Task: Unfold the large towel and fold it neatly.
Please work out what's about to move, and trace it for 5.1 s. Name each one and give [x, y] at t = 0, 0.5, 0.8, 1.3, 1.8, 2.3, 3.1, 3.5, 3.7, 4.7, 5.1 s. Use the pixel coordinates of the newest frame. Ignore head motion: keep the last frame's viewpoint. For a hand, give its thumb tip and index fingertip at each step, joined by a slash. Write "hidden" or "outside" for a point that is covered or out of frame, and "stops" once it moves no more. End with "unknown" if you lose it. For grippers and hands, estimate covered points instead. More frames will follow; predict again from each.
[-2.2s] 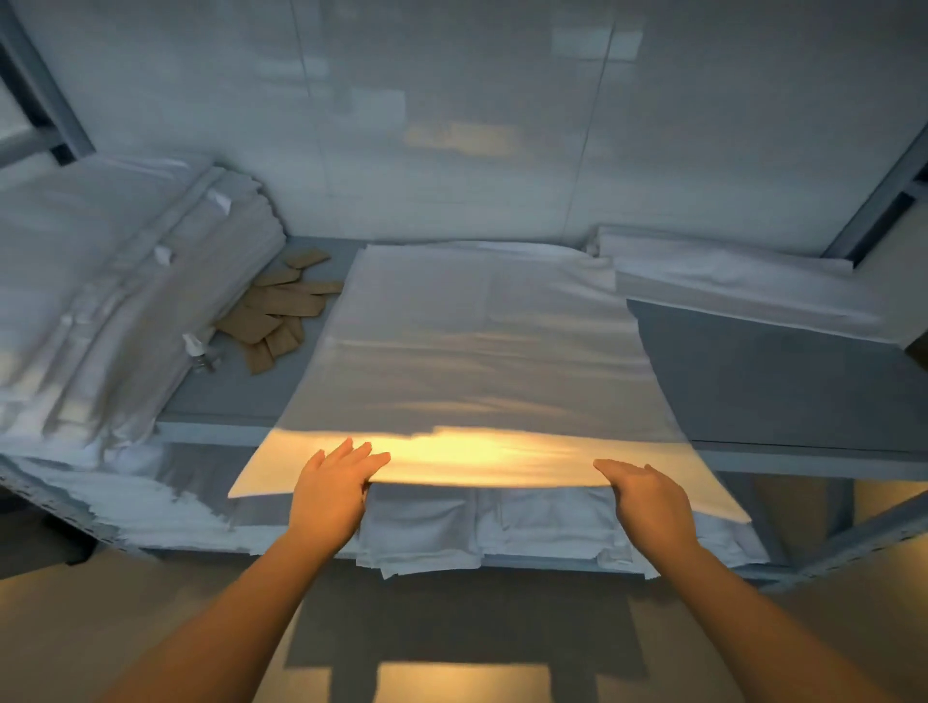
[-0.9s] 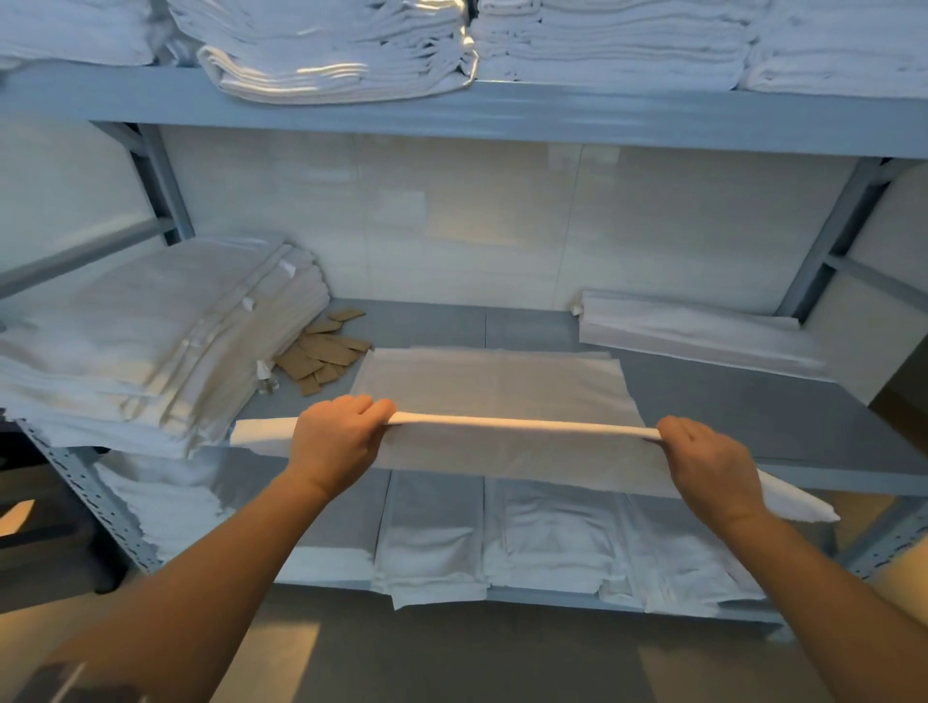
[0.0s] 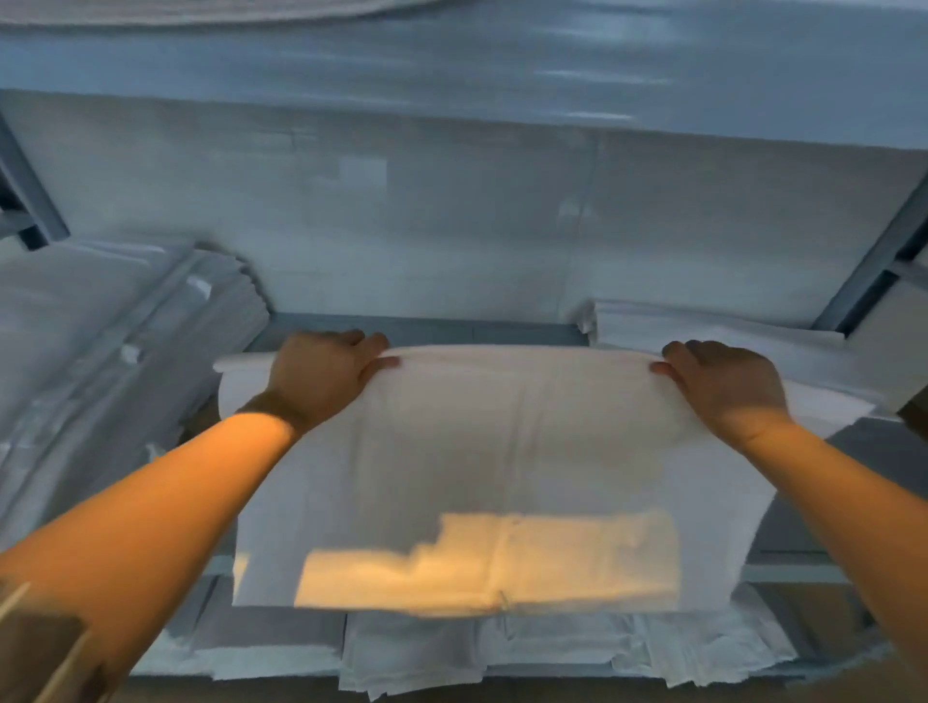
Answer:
large white towel: [500, 471] [494, 483] [486, 488] [483, 482] [479, 493] [463, 491] [511, 470] [503, 468] [504, 464] [514, 461] [522, 460]
left hand: [397, 349]/[374, 348] [405, 376]/[392, 368] [406, 392]/[390, 398] [397, 399]/[398, 396] [413, 406]/[396, 392] [523, 442]/[508, 414] [552, 417]/[534, 391] [550, 443]/[544, 417] [547, 475]/[532, 445] [564, 519]/[557, 484] [432, 514]/[406, 485]
right hand: [659, 359]/[684, 360] [572, 381]/[583, 375] [551, 398]/[562, 402] [426, 402]/[425, 396] [534, 415]/[539, 398] [602, 423]/[606, 404] [554, 424]/[551, 403] [631, 429]/[637, 410] [601, 436]/[600, 423] [593, 500]/[590, 472] [648, 500]/[653, 472]

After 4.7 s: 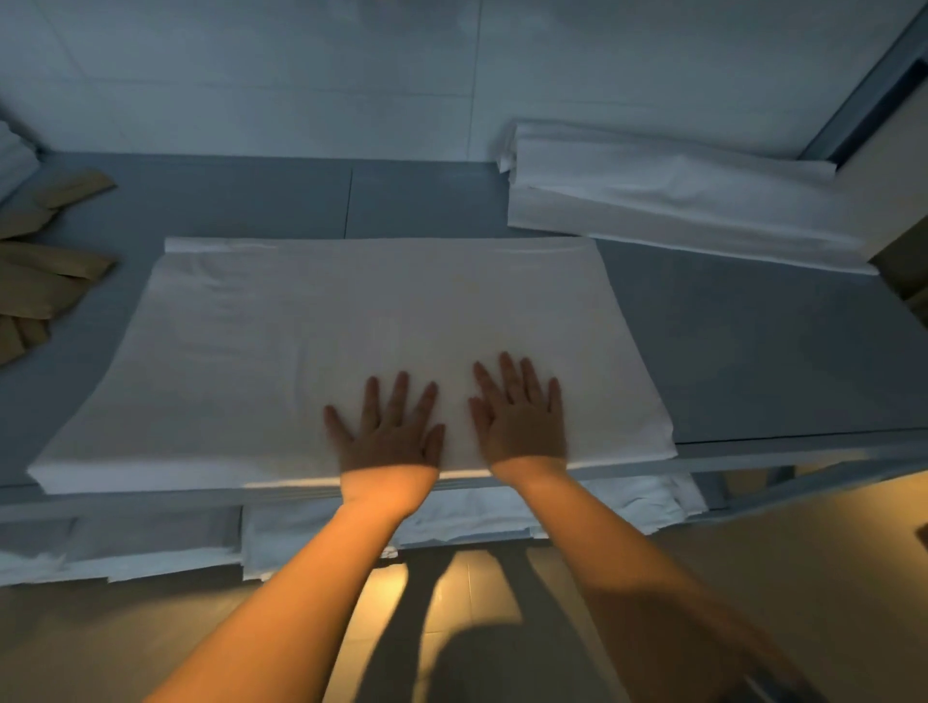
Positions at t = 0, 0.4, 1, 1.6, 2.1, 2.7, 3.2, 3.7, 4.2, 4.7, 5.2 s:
large white towel: [370, 355] [381, 354] [377, 360] [359, 356] [361, 358] [368, 372] [362, 426] [311, 420] [279, 403] [316, 365] [316, 352]
left hand: [435, 427]/[431, 382] [249, 433]/[215, 396] [238, 406]/[223, 357] [260, 289]/[252, 257] [318, 275]/[324, 246] [220, 299]/[208, 264] [247, 386]/[230, 336] [313, 381]/[320, 330] [268, 387]/[253, 332] [297, 364]/[286, 316] [296, 344]/[278, 305]
right hand: [476, 399]/[478, 362] [549, 395]/[562, 358] [322, 340]/[325, 309] [330, 306]/[331, 275] [344, 305]/[354, 278] [340, 316]/[376, 285] [397, 390]/[447, 360] [339, 428]/[379, 375] [314, 397]/[324, 344] [313, 348]/[302, 303] [337, 375]/[362, 328]

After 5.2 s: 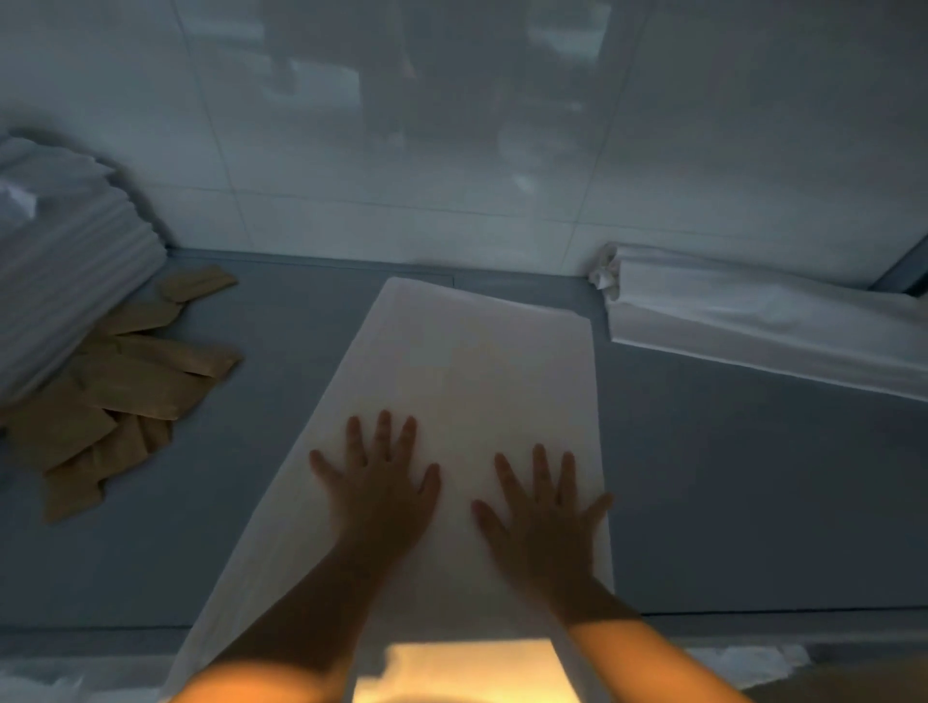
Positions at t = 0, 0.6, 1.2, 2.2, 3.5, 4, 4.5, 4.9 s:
large white towel: [450, 471] [451, 443] [457, 452] [457, 464] [471, 564] outside outside [526, 575]
left hand: [432, 463]/[406, 416] [438, 415]/[403, 380] [427, 409]/[404, 372] outside/[418, 621] outside outside unknown
right hand: [476, 501]/[498, 448] [483, 435]/[490, 393] [515, 446]/[525, 407] outside/[483, 655] outside outside outside [785, 381]/[761, 379]

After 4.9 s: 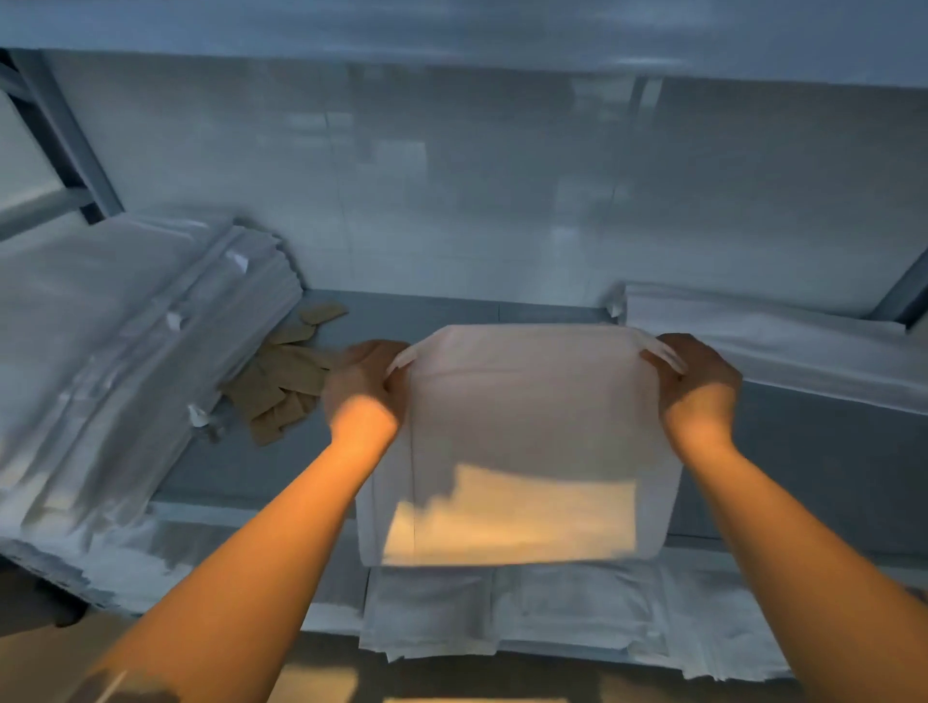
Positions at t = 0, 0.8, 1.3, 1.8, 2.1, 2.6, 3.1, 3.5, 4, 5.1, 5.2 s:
large white towel: [522, 442] [502, 469] [496, 469] [499, 480] [493, 464] [490, 448] [489, 438] [488, 438] [500, 417] [516, 407] [516, 408]
left hand: [393, 365]/[392, 370] [425, 392]/[423, 393] [483, 401]/[486, 370] [461, 404]/[446, 383] [483, 460]/[473, 429] [486, 438]/[475, 410] [489, 467]/[482, 434] [477, 471]/[460, 438] [501, 455]/[497, 429] [469, 478]/[473, 438] [462, 469]/[474, 433]
right hand: [659, 351]/[651, 352] [570, 396]/[577, 394] [510, 400]/[504, 381] [539, 408]/[549, 387] [513, 455]/[519, 426] [495, 437]/[504, 411] [492, 468]/[490, 438] [542, 472]/[535, 439] [525, 461]/[537, 437] [509, 485]/[496, 445] [525, 470]/[503, 453]

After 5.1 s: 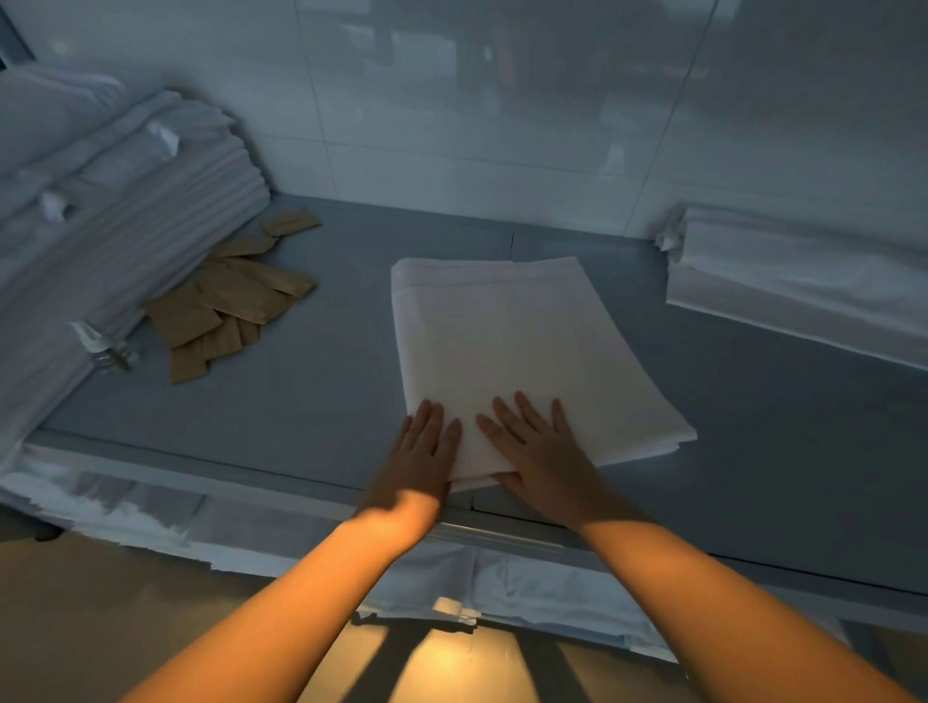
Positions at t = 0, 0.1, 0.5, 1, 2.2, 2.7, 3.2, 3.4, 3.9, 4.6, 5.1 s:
large white towel: [515, 362] [514, 363] [515, 370] [513, 371] [514, 380] [512, 390] [537, 396] [533, 402] [523, 427] [489, 399] [411, 360]
left hand: [439, 452]/[451, 400] [432, 439]/[453, 393] [462, 445]/[453, 422] [481, 405]/[439, 359] [458, 385]/[413, 339] [455, 382]/[413, 340] [530, 435]/[511, 406] [493, 392]/[490, 352] [488, 426]/[472, 372] [451, 394]/[436, 349] [360, 352]/[356, 312]
right hand: [493, 466]/[482, 411] [517, 450]/[491, 423] [492, 464]/[475, 418] [505, 421]/[505, 386] [435, 288]/[438, 270] [474, 336]/[479, 307] [531, 402]/[558, 365] [527, 411]/[540, 370] [623, 396]/[641, 368] [542, 394]/[564, 360] [448, 353]/[475, 323]

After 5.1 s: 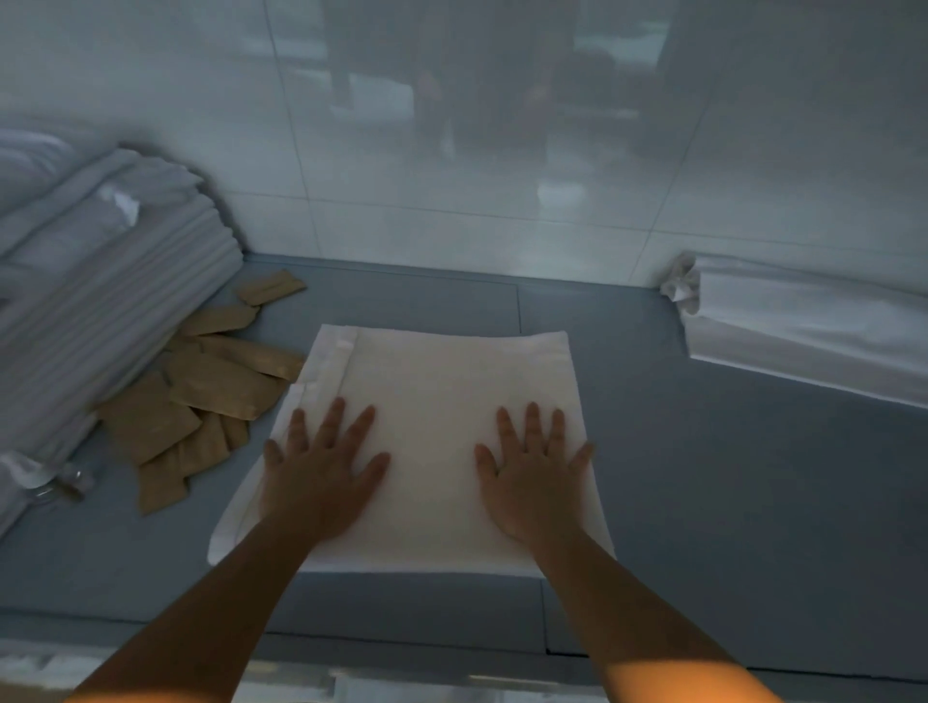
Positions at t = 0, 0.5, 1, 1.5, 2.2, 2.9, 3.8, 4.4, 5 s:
large white towel: [428, 442] [409, 433] [390, 421] stops
large white towel: [805, 326] [805, 326] [805, 326] [805, 326] [805, 326] [805, 326] [807, 344] [829, 412] [891, 485]
left hand: [382, 454]/[368, 400] [343, 440]/[333, 397] [402, 593]/[376, 521] [743, 626]/[664, 537] outside outside [868, 410]/[826, 369] outside/[883, 488] outside
right hand: [482, 443]/[506, 402] [451, 436]/[474, 396] [501, 590]/[501, 530] [924, 698]/[887, 645] outside outside outside outside outside

